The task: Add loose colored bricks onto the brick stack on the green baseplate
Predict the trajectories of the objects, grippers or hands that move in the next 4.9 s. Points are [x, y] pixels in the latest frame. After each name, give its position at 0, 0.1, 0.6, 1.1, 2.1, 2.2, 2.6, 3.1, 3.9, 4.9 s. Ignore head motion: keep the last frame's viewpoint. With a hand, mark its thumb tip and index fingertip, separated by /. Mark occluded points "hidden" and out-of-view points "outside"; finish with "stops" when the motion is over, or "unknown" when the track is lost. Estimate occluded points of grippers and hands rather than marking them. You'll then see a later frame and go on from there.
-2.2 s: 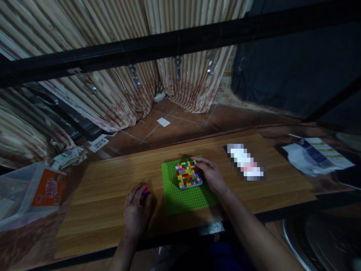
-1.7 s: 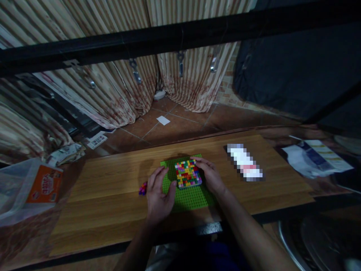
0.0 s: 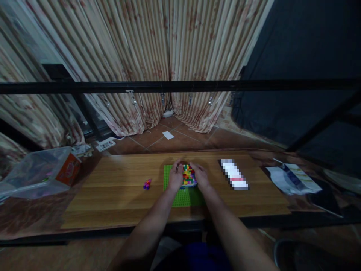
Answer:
left hand: [182, 164]/[182, 161] [182, 164]/[183, 163] [184, 164]/[184, 167] [183, 164]/[184, 166] [182, 171]/[186, 172] [182, 171]/[186, 173] [184, 170]/[186, 174] [182, 168]/[186, 172] [188, 170]/[186, 177] [157, 185]/[156, 180]
right hand: [189, 163]/[189, 167] [189, 163]/[188, 166] [190, 163]/[187, 167] [189, 161]/[186, 168] [192, 168]/[190, 176] [193, 168]/[190, 176] [192, 168]/[191, 176] [198, 167]/[190, 177] [196, 168]/[191, 177] [207, 173]/[201, 175]

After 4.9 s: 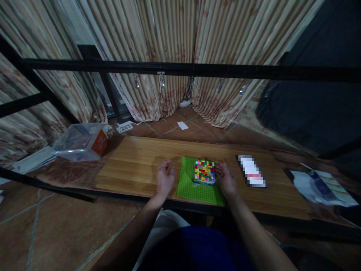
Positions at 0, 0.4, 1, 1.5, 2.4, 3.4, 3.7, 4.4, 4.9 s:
small pink brick: hidden hidden [162, 167] [189, 166] [197, 164] stops
left hand: [173, 167]/[173, 162] [162, 169]/[164, 166] [162, 169]/[164, 167] [190, 168]/[193, 165] [196, 164]/[200, 164] [198, 164]/[201, 159] [198, 164]/[201, 159] [197, 165]/[199, 159] [201, 158]/[204, 160]
right hand: [224, 163]/[217, 165] [219, 167]/[215, 169] [216, 167]/[212, 169] stops

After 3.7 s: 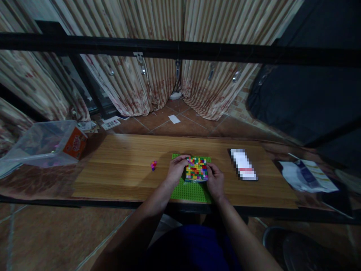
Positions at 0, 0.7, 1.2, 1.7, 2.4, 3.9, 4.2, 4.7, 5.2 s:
small purple brick: [153, 168] [153, 168] [153, 168] [153, 168] hidden [185, 165] [190, 165] stops
left hand: [189, 162]/[192, 157] [187, 163]/[189, 156] [191, 156]/[195, 157] [191, 156]/[194, 160] [168, 165]/[167, 161] [183, 167]/[186, 164] [188, 163]/[192, 163] [188, 163]/[191, 163] [190, 164]/[192, 157]

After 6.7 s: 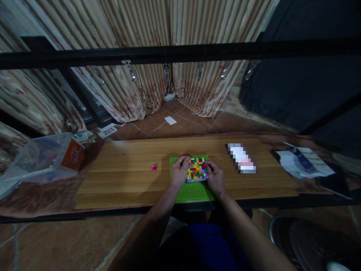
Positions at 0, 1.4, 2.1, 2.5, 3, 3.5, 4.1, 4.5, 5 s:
small violet brick: hidden hidden [182, 164] [189, 162] stops
left hand: [190, 158]/[192, 160] [156, 166]/[159, 166] [182, 162]/[183, 160] [187, 163]/[191, 159] [190, 163]/[193, 162] [189, 164]/[191, 160] stops
right hand: [205, 164]/[202, 164] [205, 165]/[202, 164] [205, 165]/[202, 164] [205, 164]/[202, 164] [205, 164]/[201, 164] [205, 164]/[201, 164] [206, 164]/[202, 164] [210, 160]/[206, 160] [243, 156]/[253, 156]

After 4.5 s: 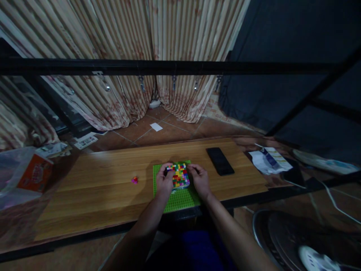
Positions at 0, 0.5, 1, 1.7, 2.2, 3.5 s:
small magenta brick: hidden hidden [134, 182] [132, 182] [151, 176] [175, 169]
left hand: [174, 172]/[173, 166] [174, 172]/[173, 166] [171, 173]/[168, 165] [137, 183]/[138, 182] [154, 177]/[159, 172] [175, 171]/[178, 169]
right hand: [192, 167]/[188, 166] [221, 160]/[230, 159] [187, 171]/[188, 165] [192, 173]/[188, 172] [196, 174]/[193, 172] [194, 176]/[191, 175]

